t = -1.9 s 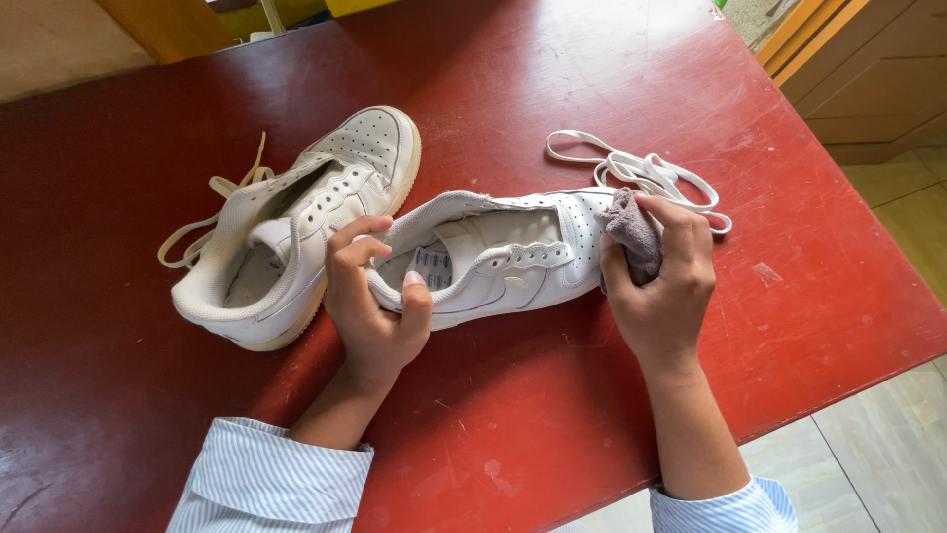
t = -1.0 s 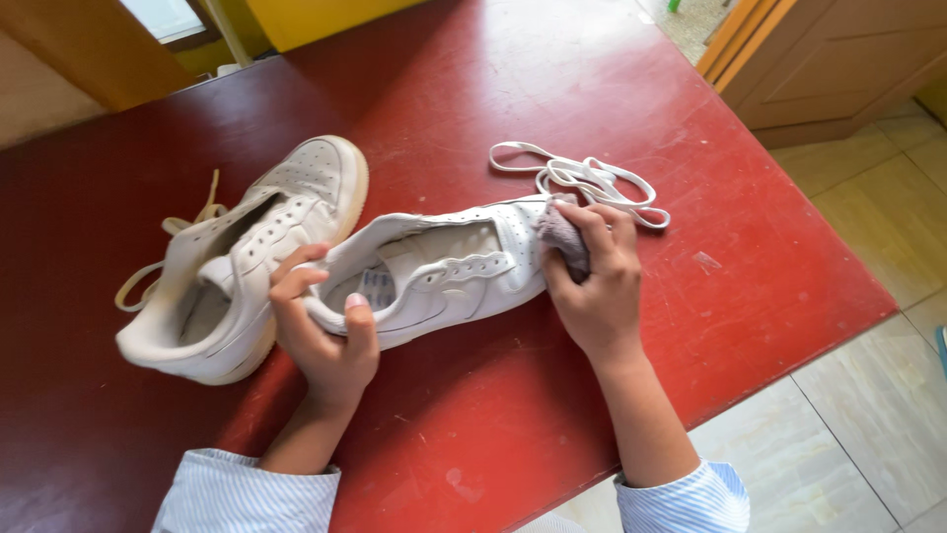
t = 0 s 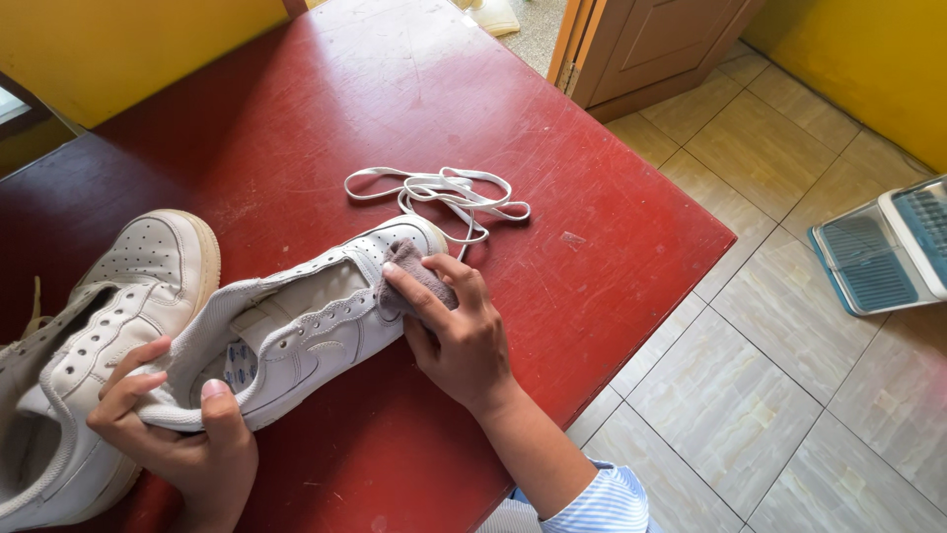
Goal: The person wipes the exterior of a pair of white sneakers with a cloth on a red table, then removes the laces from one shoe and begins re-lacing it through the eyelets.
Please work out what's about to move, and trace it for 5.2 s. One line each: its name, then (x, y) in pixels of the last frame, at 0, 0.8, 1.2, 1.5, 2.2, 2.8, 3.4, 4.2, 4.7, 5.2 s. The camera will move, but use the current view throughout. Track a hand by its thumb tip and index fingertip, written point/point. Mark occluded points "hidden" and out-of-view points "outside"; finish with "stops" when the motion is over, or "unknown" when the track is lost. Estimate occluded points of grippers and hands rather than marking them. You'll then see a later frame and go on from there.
white unlaced sneaker: (296, 326) (299, 326) (309, 323) (300, 329) (296, 336) (294, 332) (287, 329) (273, 327) (261, 323) (271, 323)
gray-purple cloth: (410, 283) (399, 292) (394, 301) (434, 268) (374, 323) (404, 313) (398, 302) (305, 268) (315, 273) (334, 273)
left hand: (213, 388)/(166, 383) (214, 380)/(161, 383) (219, 388)/(162, 381) (228, 383)/(155, 376) (229, 384)/(140, 374) (240, 391)/(148, 381) (250, 392)/(151, 378) (221, 388)/(133, 382) (207, 390)/(125, 380) (207, 393)/(133, 377)
right hand: (408, 315)/(387, 270) (397, 324)/(385, 288) (393, 332)/(385, 294) (428, 277)/(431, 238) (378, 353)/(365, 312) (401, 329)/(385, 289) (392, 325)/(379, 289) (324, 290)/(289, 262) (330, 291)/(304, 259) (347, 294)/(329, 262)

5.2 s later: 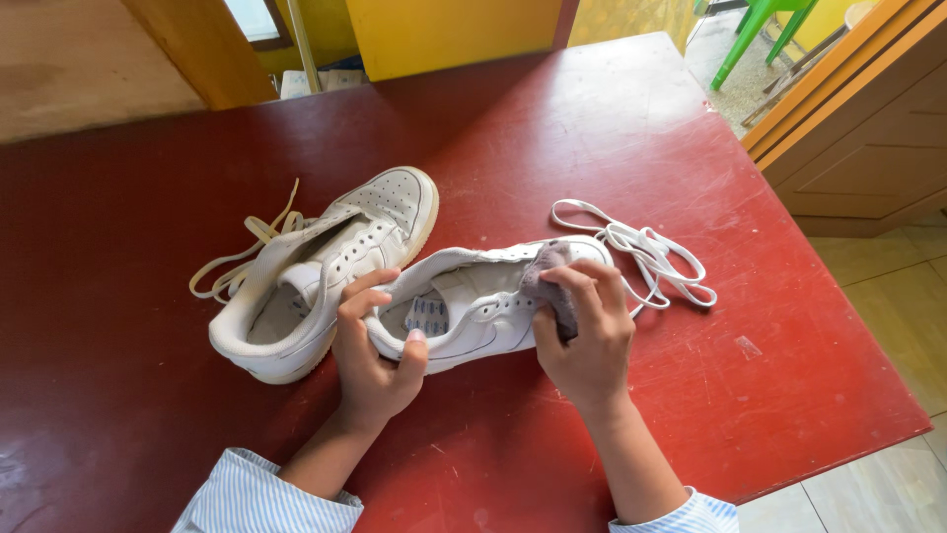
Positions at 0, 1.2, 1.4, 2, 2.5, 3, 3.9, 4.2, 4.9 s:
white unlaced sneaker: (485, 302) (478, 315) (473, 319) (477, 325) (463, 303) (448, 288) stops
gray-purple cloth: (549, 284) (549, 294) (544, 295) (559, 287) (491, 314) (468, 334) (514, 306) (492, 314) (515, 301)
left hand: (412, 332)/(384, 296) (401, 346)/(377, 308) (397, 350)/(367, 310) (424, 360)/(368, 310) (430, 353)/(351, 313) (424, 348)/(342, 310) stops
right hand: (547, 306)/(553, 274) (542, 315)/(553, 286) (536, 315)/(544, 268) (555, 299)/(559, 266) (484, 348)/(482, 316) (453, 368)/(458, 336) (501, 314)/(512, 284) (485, 338)/(490, 307) (508, 313)/(516, 282)

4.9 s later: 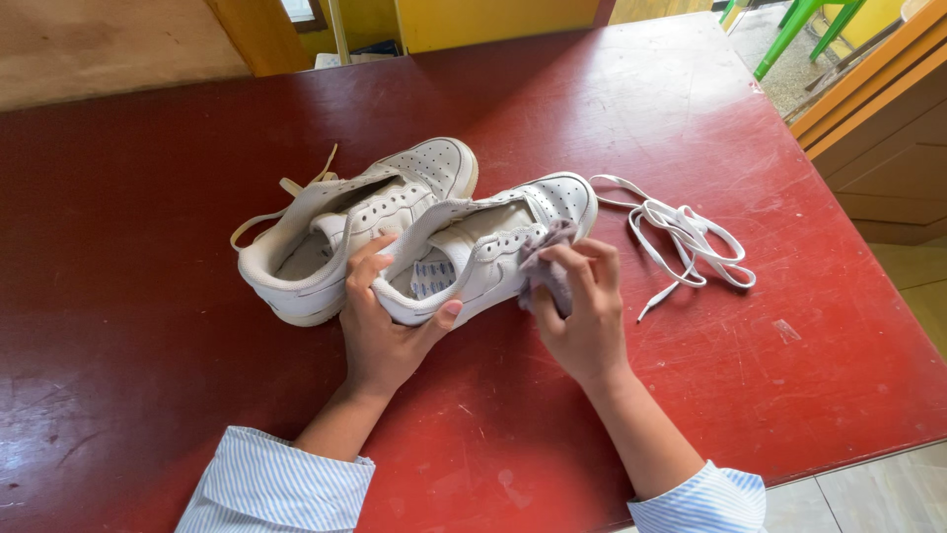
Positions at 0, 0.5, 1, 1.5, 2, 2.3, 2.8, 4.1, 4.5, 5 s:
white unlaced sneaker: (485, 249) (483, 248) (484, 251) (484, 248) (513, 254) (513, 238) (512, 254) (509, 252) (511, 252) (510, 268)
gray-purple cloth: (546, 266) (546, 266) (548, 265) (556, 254) (585, 256) (600, 251) (616, 253) (531, 272) (581, 249) (579, 261)
left hand: (461, 307)/(384, 256) (460, 306)/(385, 255) (461, 309)/(387, 258) (458, 304)/(387, 258) (484, 342)/(435, 326) (456, 301)/(463, 294) (476, 340)/(476, 318) (442, 316)/(481, 276) (428, 319)/(476, 280) (411, 334)/(451, 300)
right hand: (538, 279)/(549, 247) (539, 279)/(550, 246) (538, 278)/(554, 244) (553, 266)/(561, 235) (581, 265)/(597, 233) (592, 258)/(614, 233) (615, 260)/(632, 229) (525, 306)/(517, 275) (575, 269)/(588, 235) (570, 281)/(587, 244)

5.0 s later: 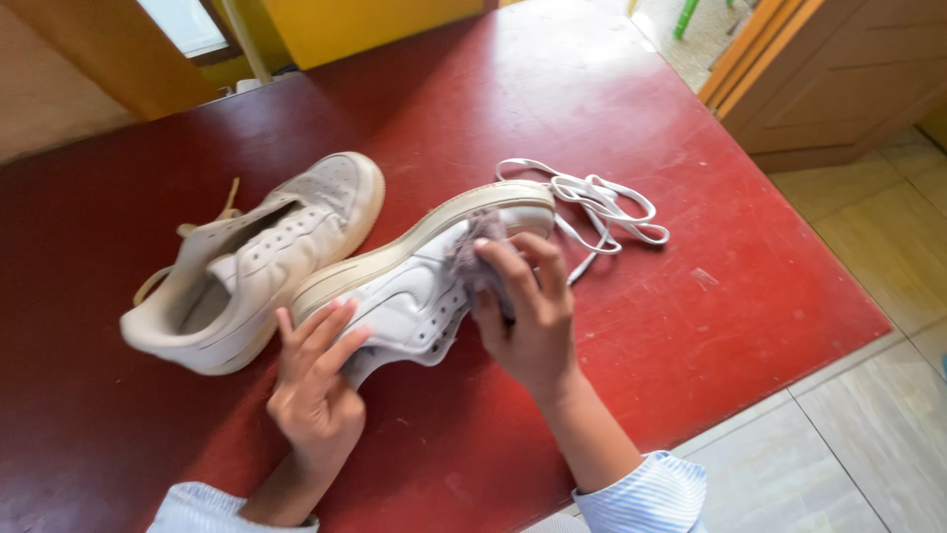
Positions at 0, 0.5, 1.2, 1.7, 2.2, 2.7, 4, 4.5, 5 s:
white unlaced sneaker: (422, 277) (391, 284) (392, 298) (401, 290) (408, 289) (411, 284) (415, 278) stops
gray-purple cloth: (482, 259) (489, 261) (536, 261) (527, 256) (525, 260) (530, 256) (528, 246) (533, 247) (521, 255)
left hand: (332, 368)/(361, 326) (321, 354)/(330, 335) (328, 383)/(338, 362) (340, 379)/(348, 362) (344, 375)/(358, 361) (343, 379)/(361, 353) (357, 371)/(371, 344) stops
right hand: (481, 281)/(484, 241) (477, 300)/(480, 266) (520, 290)/(524, 265) (514, 292)/(518, 261) (507, 299)/(516, 266) (513, 295)/(525, 257) (513, 285)/(532, 246) (516, 287)/(532, 249) (512, 290)/(523, 254)

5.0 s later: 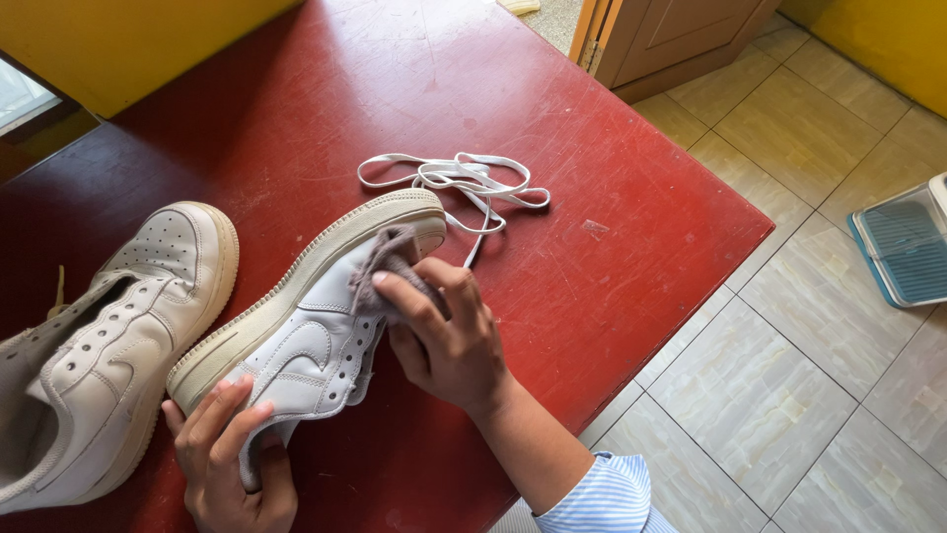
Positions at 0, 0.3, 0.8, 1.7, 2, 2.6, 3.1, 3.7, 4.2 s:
gray-purple cloth: (389, 274) (400, 254) (392, 265) (386, 270) (355, 298) (362, 294) (366, 289) (368, 295) (351, 310)
left hand: (274, 437)/(269, 407) (272, 440)/(269, 405) (277, 438)/(275, 401) (281, 438)/(281, 395) (282, 440)/(278, 397) (281, 437)/(277, 398) (279, 439)/(280, 398) (283, 435)/(277, 396) (335, 457)/(276, 386)
right hand: (395, 310)/(386, 276) (404, 291)/(400, 256) (402, 299)/(395, 260) (397, 295)/(389, 250) (378, 330)/(354, 296) (388, 318)/(367, 285) (389, 310)/(376, 275) (391, 318)/(375, 283) (385, 334)/(360, 303)

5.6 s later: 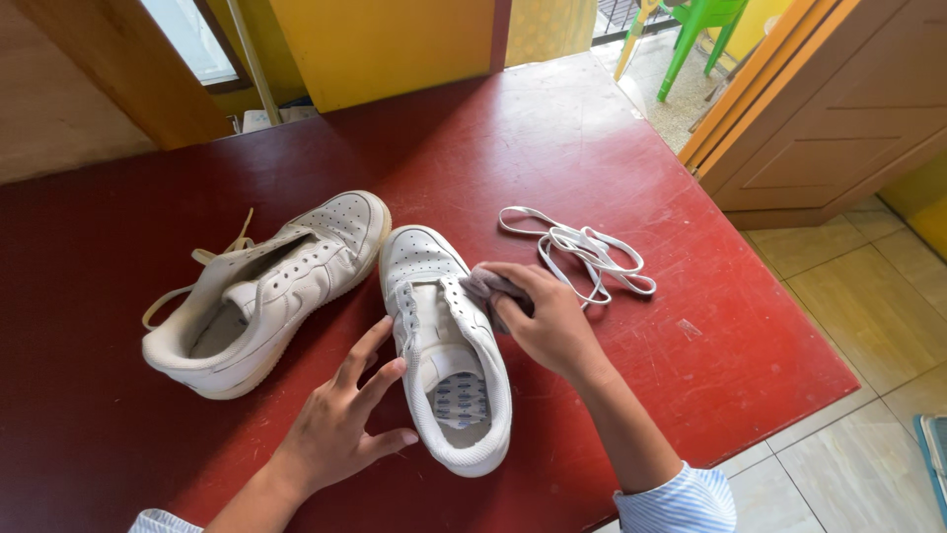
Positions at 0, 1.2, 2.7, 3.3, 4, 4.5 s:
gray-purple cloth: (491, 287) (534, 189) stops
loose white shoelace: (582, 250) (547, 240) (522, 240) (508, 241) (515, 249) (522, 253)
left hand: (420, 439)/(404, 355) (402, 405)/(383, 310) (426, 303)/(428, 298) (432, 300)/(433, 297) (420, 287)/(417, 292) (404, 301)/(399, 275)
right hand: (499, 294)/(493, 259) (558, 257)/(559, 251) (471, 286)/(452, 274) (460, 289)/(457, 289) (439, 317)/(432, 282) (428, 288)/(428, 277)

